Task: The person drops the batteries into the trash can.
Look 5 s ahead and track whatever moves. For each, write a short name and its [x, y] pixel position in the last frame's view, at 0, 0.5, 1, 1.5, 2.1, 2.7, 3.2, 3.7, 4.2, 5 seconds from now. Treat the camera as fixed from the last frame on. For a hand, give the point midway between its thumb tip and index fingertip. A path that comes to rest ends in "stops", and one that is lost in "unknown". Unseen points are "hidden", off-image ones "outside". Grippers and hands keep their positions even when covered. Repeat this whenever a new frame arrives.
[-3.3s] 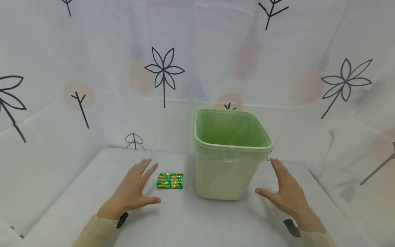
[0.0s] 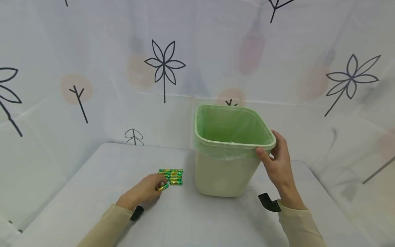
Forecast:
green and gold battery: [163, 187] [162, 189] [165, 188] [168, 183] [173, 158] [194, 124] [219, 122] [230, 126] [229, 130] hidden
left hand: [169, 189] [168, 191] [172, 190] [176, 184] [178, 160] [199, 125] [223, 123] [235, 127] [234, 130] [229, 120]

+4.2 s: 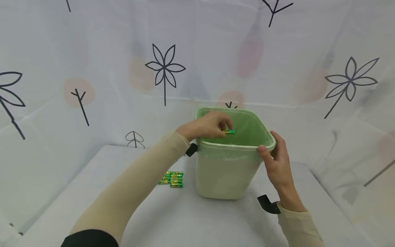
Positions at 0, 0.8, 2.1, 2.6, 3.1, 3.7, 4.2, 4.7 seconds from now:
green and gold battery: [177, 186] [177, 186] [177, 186] [177, 186] [177, 186] [180, 192] [181, 196] [181, 196]
left hand: [234, 132] [229, 122] [186, 180] [185, 189] [185, 193] [186, 196] [187, 199] [188, 199]

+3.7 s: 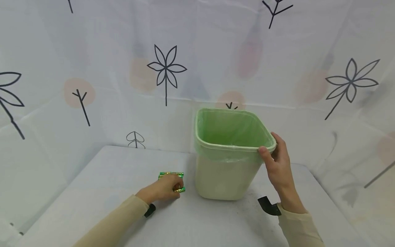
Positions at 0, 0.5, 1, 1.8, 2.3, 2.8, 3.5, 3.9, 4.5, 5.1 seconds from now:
green and gold battery: [179, 190] [181, 194] [180, 194] [177, 169] [178, 144] [195, 116] [222, 122] [227, 129] [229, 131] hidden
left hand: [186, 194] [187, 198] [187, 197] [183, 172] [184, 147] [200, 119] [228, 124] [232, 131] [234, 133] [235, 133]

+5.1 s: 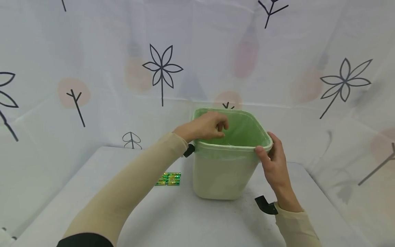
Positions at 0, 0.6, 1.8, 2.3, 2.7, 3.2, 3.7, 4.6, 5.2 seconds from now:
green and gold battery: [173, 183] [173, 183] [173, 183] [173, 183] [173, 183] [173, 183] [175, 186] [176, 192] [174, 187]
left hand: [232, 133] [224, 126] [187, 160] [181, 176] [181, 184] [182, 187] [181, 190] [183, 194] [182, 189]

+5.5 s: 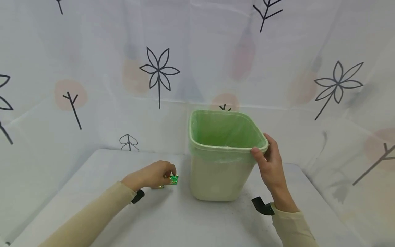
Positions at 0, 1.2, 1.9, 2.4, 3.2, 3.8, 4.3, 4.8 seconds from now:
green and gold battery: [172, 178] [194, 122] [217, 130] [221, 133] hidden hidden hidden hidden
left hand: [178, 179] [200, 124] [223, 131] [226, 134] [227, 135] [220, 127] [195, 129] [181, 151]

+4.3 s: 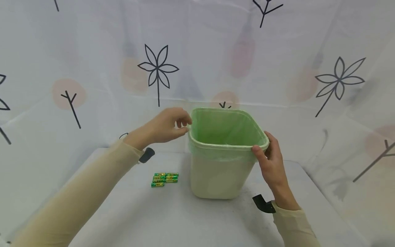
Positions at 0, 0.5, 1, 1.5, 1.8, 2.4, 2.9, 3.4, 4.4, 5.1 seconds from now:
green and gold battery: [158, 185] [158, 185] [158, 185] [158, 185] [158, 185] [158, 186] [158, 191] [158, 191] [166, 160] [187, 120]
left hand: [194, 127] [181, 150] [172, 172] [166, 180] [166, 185] [166, 189] [165, 193] [166, 194] [173, 161] [194, 121]

